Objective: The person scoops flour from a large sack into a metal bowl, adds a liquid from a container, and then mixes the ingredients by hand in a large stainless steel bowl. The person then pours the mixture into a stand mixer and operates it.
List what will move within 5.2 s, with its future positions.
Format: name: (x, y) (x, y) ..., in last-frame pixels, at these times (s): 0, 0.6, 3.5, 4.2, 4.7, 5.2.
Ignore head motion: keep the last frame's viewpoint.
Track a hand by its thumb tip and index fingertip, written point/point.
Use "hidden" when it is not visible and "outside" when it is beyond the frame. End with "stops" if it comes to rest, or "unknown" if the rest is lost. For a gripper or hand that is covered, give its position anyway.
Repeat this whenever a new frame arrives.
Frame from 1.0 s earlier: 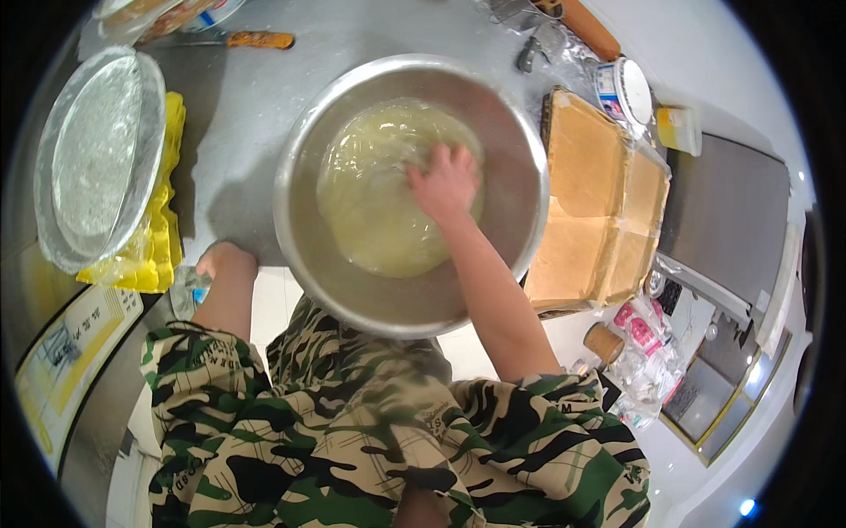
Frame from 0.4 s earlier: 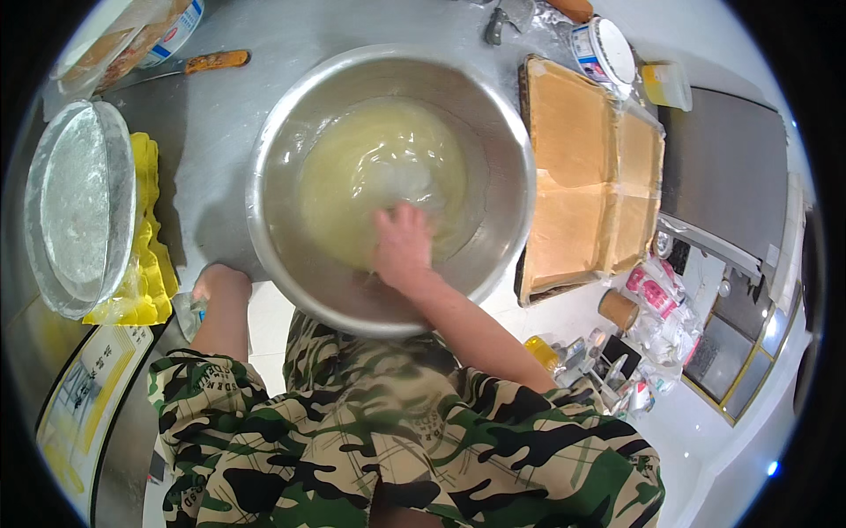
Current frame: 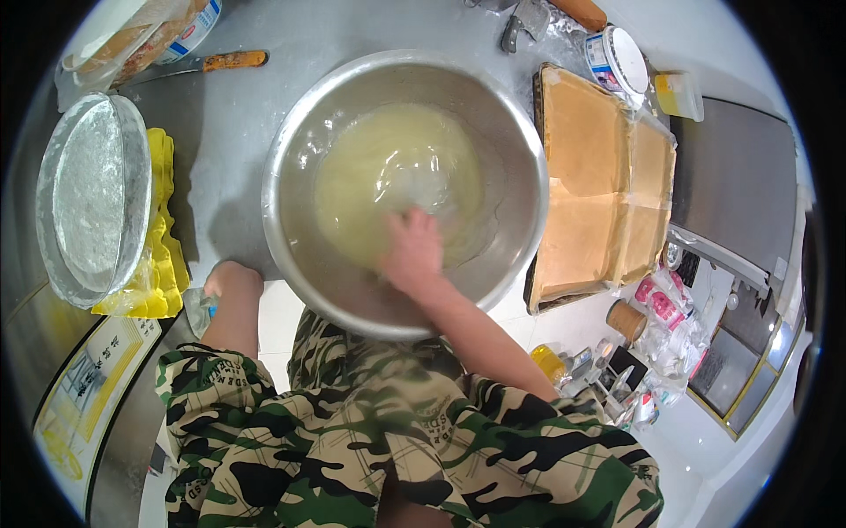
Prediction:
right hand: (387, 232)/(398, 205) (383, 179)/(395, 148) (418, 200)/(428, 187) (373, 172)/(374, 150) (410, 188)/(423, 168) (405, 223)/(412, 200)

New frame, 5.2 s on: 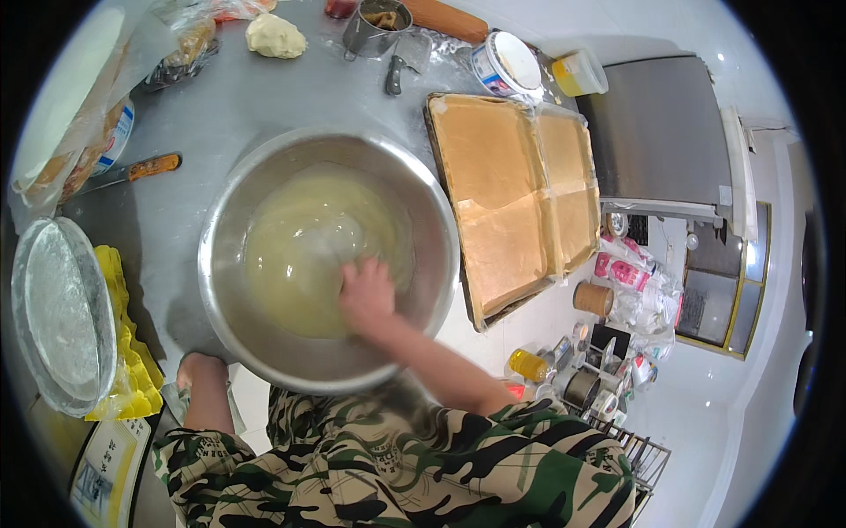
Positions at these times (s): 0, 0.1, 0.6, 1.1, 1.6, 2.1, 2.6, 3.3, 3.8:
right hand: (336, 284)/(337, 262) (299, 295)/(293, 273) (277, 270)/(275, 247) (292, 240)/(292, 220) (330, 241)/(336, 220) (346, 267)/(349, 251) (327, 300)/(328, 275) (325, 237)/(331, 218) (345, 266)/(350, 241)

